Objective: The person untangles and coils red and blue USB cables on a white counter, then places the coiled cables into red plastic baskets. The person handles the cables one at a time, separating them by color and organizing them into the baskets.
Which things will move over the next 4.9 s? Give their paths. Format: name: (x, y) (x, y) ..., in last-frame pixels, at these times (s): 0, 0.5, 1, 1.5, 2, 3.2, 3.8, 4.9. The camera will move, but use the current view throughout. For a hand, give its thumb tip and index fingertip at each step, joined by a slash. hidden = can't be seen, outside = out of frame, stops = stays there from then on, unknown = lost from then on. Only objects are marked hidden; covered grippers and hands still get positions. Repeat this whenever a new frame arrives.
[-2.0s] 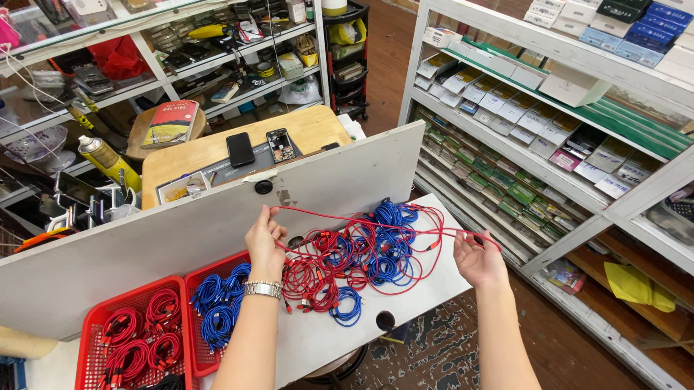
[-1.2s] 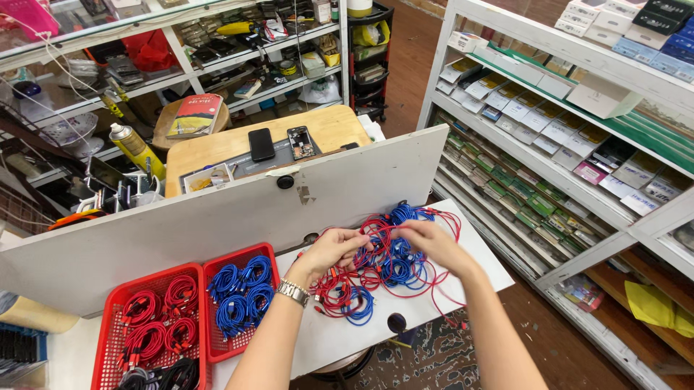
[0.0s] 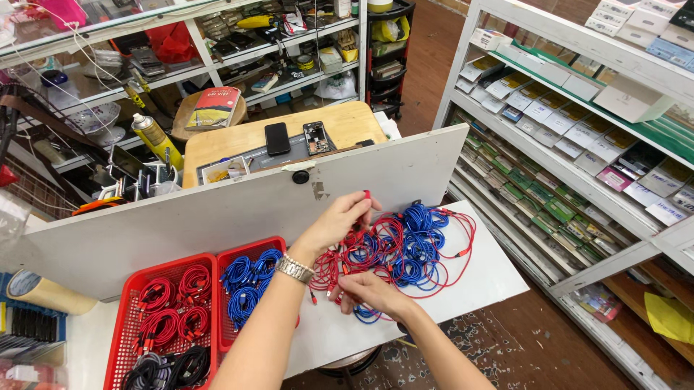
red USB cable: (358, 233) (378, 216) (373, 229) (345, 219) (359, 207) (376, 236) (355, 215) (358, 243)
left hand: (371, 200)/(380, 211) (358, 212)/(370, 230) (367, 225)/(372, 253) (359, 211)/(350, 220) (362, 191)/(373, 201) (373, 233)/(361, 256) (363, 204)/(362, 214) (360, 248)/(356, 236)
right hand: (343, 278)/(336, 297) (416, 210)/(410, 210) (413, 204)/(407, 210) (360, 260)/(355, 269) (362, 254)/(350, 259) (415, 220)/(412, 224) (371, 243)/(368, 236) (366, 245)/(369, 238)

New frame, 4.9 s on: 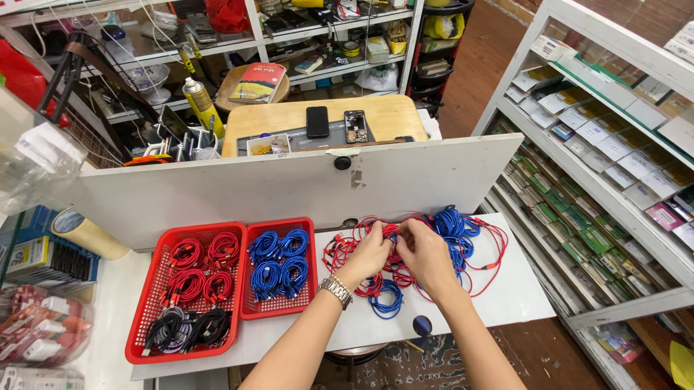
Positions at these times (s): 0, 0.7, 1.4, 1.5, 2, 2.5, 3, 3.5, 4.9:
red USB cable: (389, 234) (328, 232) (220, 235) (223, 234) (228, 231) (231, 241) stops
red USB cable: hidden hidden hidden hidden hidden (354, 244) (394, 221) (394, 210) (390, 227)
left hand: (389, 239)/(386, 227) (325, 229)/(317, 223) (206, 239)/(206, 236) (209, 237)/(207, 233) (223, 228)/(215, 220) (337, 220)/(337, 216) (375, 233)/(368, 213) (388, 212)/(384, 208) (388, 235)/(368, 196)
right hand: (399, 237)/(403, 231) (344, 231)/(337, 224) (228, 228)/(227, 219) (231, 226)/(229, 218) (244, 221)/(245, 214) (388, 261)/(390, 244) (411, 203)/(409, 207) (462, 210)/(450, 215) (405, 225)/(395, 226)

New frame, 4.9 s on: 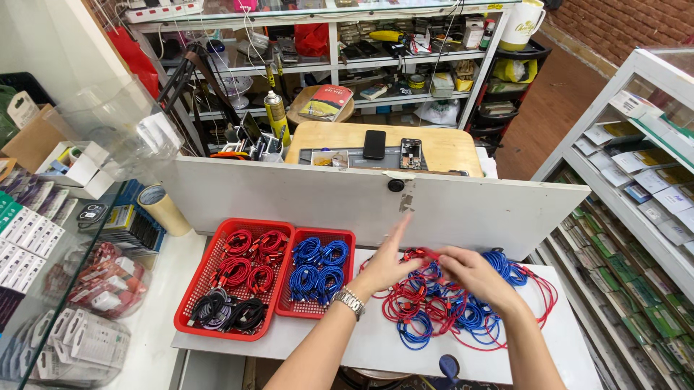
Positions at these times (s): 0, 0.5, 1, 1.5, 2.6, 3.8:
red USB cable: (423, 256) (412, 227) (450, 255) (439, 241) (463, 265) (445, 224)
left hand: (419, 264)/(406, 222) (341, 197)/(352, 206) (444, 261)/(447, 249) (430, 256)/(427, 269) (448, 262)/(448, 244) (414, 214)/(422, 217)
right hand: (439, 257)/(428, 256) (496, 260)/(490, 268) (450, 258)/(445, 252) (446, 268)/(440, 259) (468, 275)/(461, 260) (504, 273)/(496, 265)

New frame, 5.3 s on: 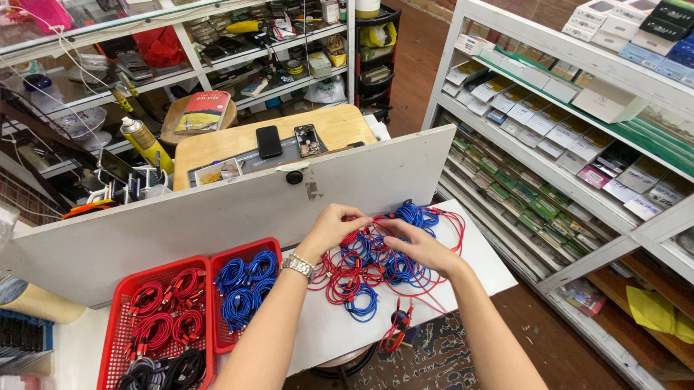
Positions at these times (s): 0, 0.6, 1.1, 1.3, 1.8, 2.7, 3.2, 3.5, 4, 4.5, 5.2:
red USB cable: (377, 233) (407, 222) (385, 231) (377, 238) (372, 204) (383, 216) (374, 221) (354, 192) (370, 211) (362, 221) (358, 229)
left hand: (367, 219)/(365, 220) (340, 237)/(346, 250) (351, 234)/(351, 247) (360, 232)/(362, 244) (353, 213)/(368, 223) (378, 197)/(388, 209) (370, 209)/(375, 232) (360, 181)/(365, 189) (355, 197)/(367, 207) (357, 213)/(357, 238) (362, 214)/(363, 236)
right hand: (389, 242)/(382, 225) (526, 193)/(516, 195) (407, 235)/(399, 242) (400, 239)/(397, 239) (420, 211)/(415, 215) (378, 229)/(371, 236) (405, 193)/(402, 200) (358, 245)/(350, 257) (377, 226)/(369, 231) (420, 195)/(411, 202) (399, 210)/(392, 213)

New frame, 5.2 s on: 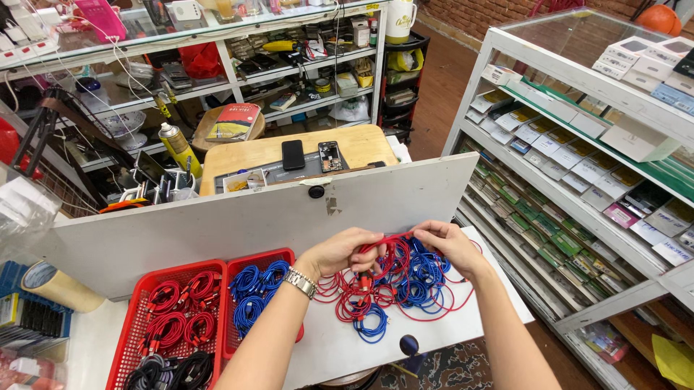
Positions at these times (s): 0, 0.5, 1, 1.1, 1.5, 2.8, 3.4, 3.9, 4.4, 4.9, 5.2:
red USB cable: (374, 247) (358, 230) (384, 248) (389, 244) (369, 246) (209, 321) (201, 326) stops
blue USB cable: hidden hidden hidden hidden hidden hidden hidden (427, 238) (427, 238) (422, 242) (404, 236)
left hand: (379, 232)/(379, 254) (361, 214)/(365, 218) (384, 242)/(386, 253) (389, 246)/(388, 243) (364, 248)/(363, 236) (200, 327)/(193, 329) (270, 258)/(269, 256) (363, 252)/(361, 251) (381, 253)/(378, 252) (393, 250)/(390, 250) (391, 229)/(399, 237)
right hand: (416, 231)/(409, 233) (366, 260)/(367, 254) (381, 256)/(378, 239) (389, 249)/(389, 244) (376, 251)/(377, 250) (217, 307)/(217, 303) (276, 257)/(277, 253) (387, 260)/(389, 251) (417, 261)/(431, 236) (423, 259)/(429, 242) (408, 243)/(401, 241)

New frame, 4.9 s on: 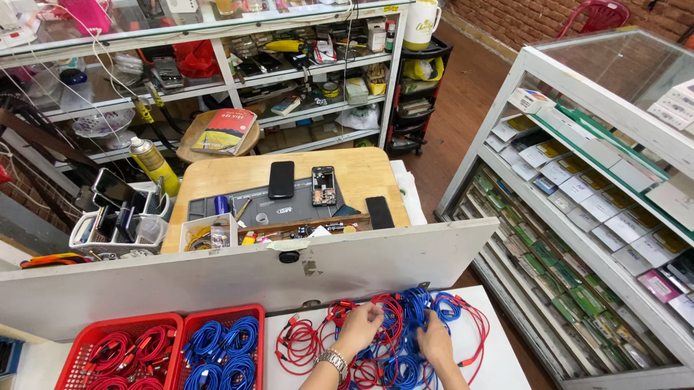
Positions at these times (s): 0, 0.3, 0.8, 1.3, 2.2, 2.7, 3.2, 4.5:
blue USB cable: (418, 309) (394, 313) (412, 301) (405, 306) (330, 374) (292, 358) (301, 332) (332, 332)
left hand: (381, 316)/(379, 314) (381, 296)/(389, 305) (361, 309)/(365, 308) (326, 294)/(318, 287) (342, 347)/(334, 370) (311, 323)/(327, 328) (316, 318)/(313, 337) (321, 324)/(324, 329)
right hand: (417, 324)/(426, 302) (400, 314)/(391, 309) (446, 299)/(444, 290) (454, 329)/(451, 321) (339, 354)/(332, 325) (351, 376)/(349, 373) (369, 372)/(361, 359) (388, 299)/(373, 301)

